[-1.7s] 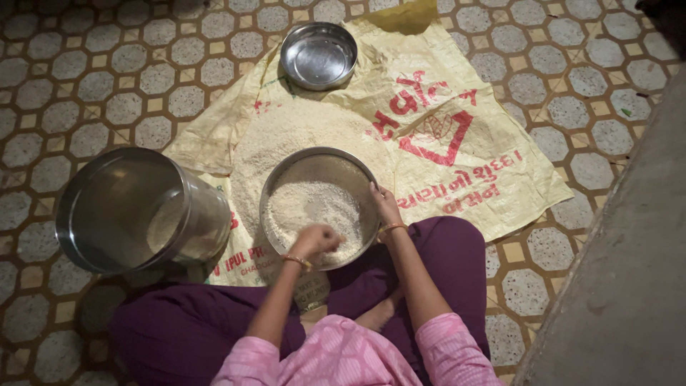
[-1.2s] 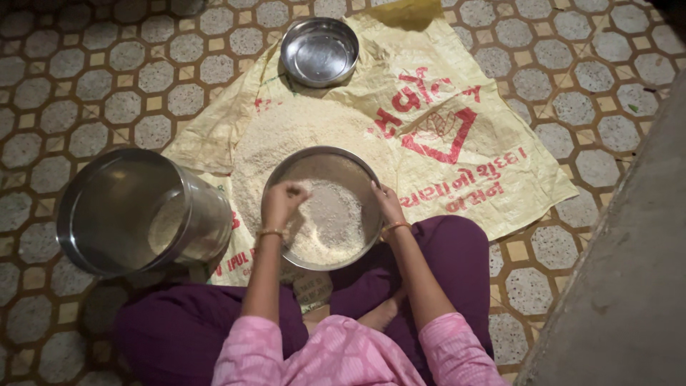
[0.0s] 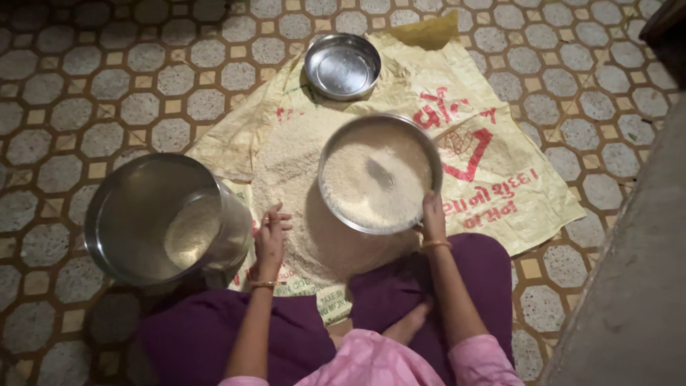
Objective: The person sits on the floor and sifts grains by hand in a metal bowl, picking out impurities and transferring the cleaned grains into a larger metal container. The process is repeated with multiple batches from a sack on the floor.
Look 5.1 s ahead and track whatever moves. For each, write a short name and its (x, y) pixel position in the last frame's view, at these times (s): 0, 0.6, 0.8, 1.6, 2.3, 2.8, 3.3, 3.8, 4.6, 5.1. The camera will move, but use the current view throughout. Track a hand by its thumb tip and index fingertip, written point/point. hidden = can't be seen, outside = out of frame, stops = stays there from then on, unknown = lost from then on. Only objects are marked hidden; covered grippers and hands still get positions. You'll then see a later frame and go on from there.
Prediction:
round steel sieve with grains: (379, 174) (364, 194) (362, 196) (345, 224) (368, 220) (368, 230) (357, 232) (360, 239) stops
left hand: (274, 216)/(281, 208) (280, 218)/(290, 213) (280, 218)/(291, 213) (284, 217)/(277, 214) (327, 236)/(314, 217) (321, 229)/(311, 217) (300, 226)/(300, 224) (307, 228)/(300, 216) stops
right hand: (429, 197)/(429, 193) (427, 195)/(412, 200) (423, 194)/(414, 200) (405, 207)/(404, 202) (444, 187)/(414, 186) (438, 192)/(418, 194) (413, 196)/(401, 200) (424, 195)/(416, 192) (366, 211)/(365, 196) (355, 283)/(360, 284)

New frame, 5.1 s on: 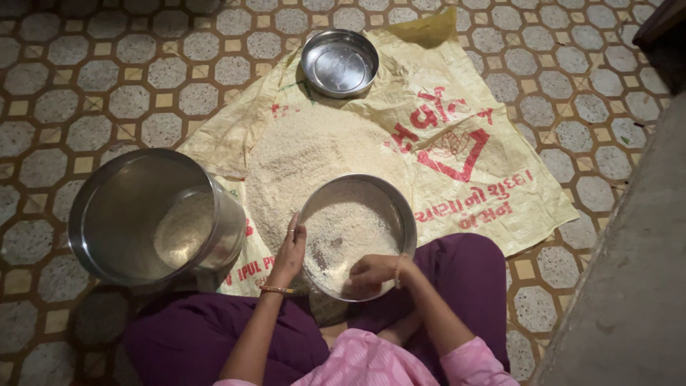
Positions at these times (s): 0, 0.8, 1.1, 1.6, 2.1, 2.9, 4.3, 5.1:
right hand: (350, 283)/(354, 284) (377, 224)/(376, 219) (351, 289)/(353, 284) (386, 212)/(385, 200) (364, 223)/(357, 219) (336, 232)/(328, 236) (357, 229)/(364, 202) (332, 245)/(334, 215)

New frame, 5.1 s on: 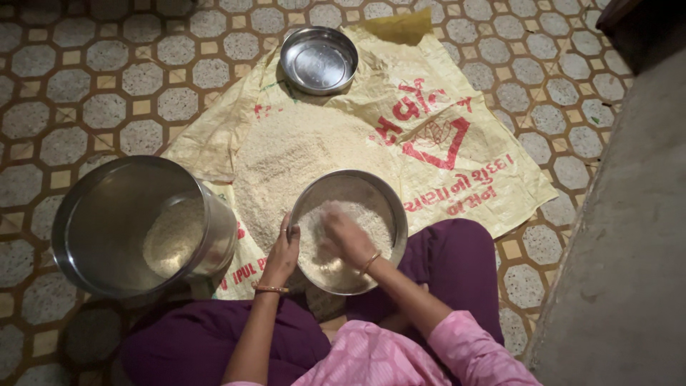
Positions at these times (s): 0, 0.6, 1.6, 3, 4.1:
right hand: (322, 243)/(322, 213) (302, 249)/(293, 224) (332, 230)/(332, 227) (321, 209)/(320, 205) (419, 173)/(416, 169)

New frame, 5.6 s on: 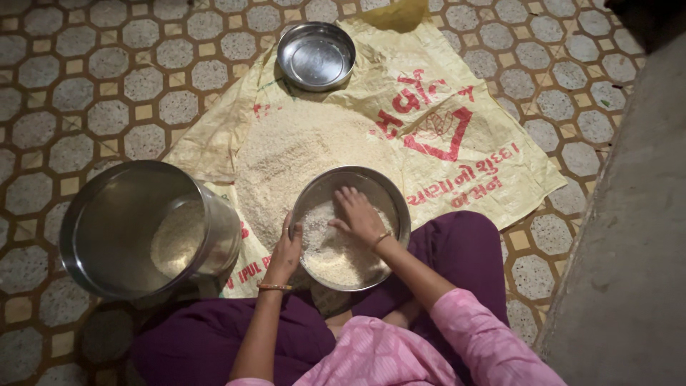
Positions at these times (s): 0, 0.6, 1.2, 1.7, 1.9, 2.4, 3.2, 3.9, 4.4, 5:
round steel sieve with grains: (350, 228) (351, 229) (359, 213) (350, 211) (336, 208) (361, 210) (347, 231) stops
left hand: (300, 223)/(289, 207) (297, 223)/(289, 210) (295, 223)/(291, 229) (284, 218)/(299, 216) (289, 219)/(281, 216) (309, 234)/(301, 219) (292, 225)/(285, 210) stops
right hand: (329, 223)/(340, 189) (335, 228)/(329, 210) (419, 174)/(399, 171) (421, 180)/(396, 181) (412, 175)/(386, 177) (414, 170)/(395, 177) (393, 187)/(395, 185) (349, 208)/(344, 193) (346, 271)/(340, 272) (336, 274)/(335, 272)

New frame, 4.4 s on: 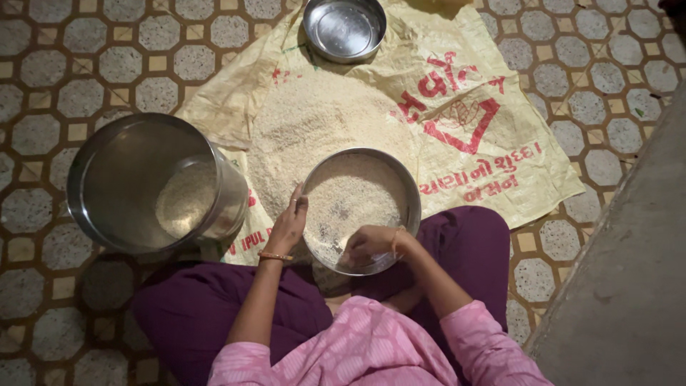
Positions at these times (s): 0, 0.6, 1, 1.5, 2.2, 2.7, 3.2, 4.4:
right hand: (354, 251)/(348, 251) (343, 252)/(342, 250) (346, 247)/(337, 245) (377, 183)/(376, 172) (363, 198)/(352, 192) (342, 199)/(342, 196) (339, 184)/(338, 177) (327, 197)/(329, 194)

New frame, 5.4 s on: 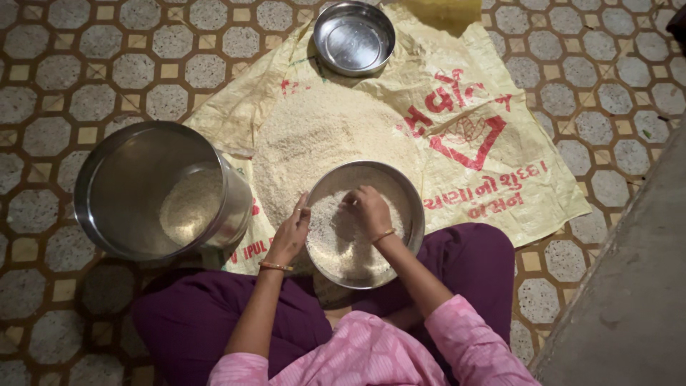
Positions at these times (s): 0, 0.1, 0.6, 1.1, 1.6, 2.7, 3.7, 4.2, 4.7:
round steel sieve with grains: (364, 224) (364, 221) (364, 225) (363, 224) (364, 222) (364, 222) (364, 222) (363, 223) (352, 210)
left hand: (308, 208)/(304, 191) (307, 209)/(304, 191) (307, 208)/(305, 192) (305, 208)/(303, 189) (305, 206)/(304, 189) (308, 206)/(305, 188) (307, 206)/(305, 190) (308, 206)/(304, 187) (297, 213)/(291, 214)
right hand: (344, 203)/(347, 200) (339, 204)/(338, 200) (366, 198)/(366, 194) (498, 157)/(499, 151) (338, 222)/(331, 219) (359, 217)/(357, 214) (359, 214)/(365, 210) (373, 214)/(366, 204) (445, 182)/(442, 173)

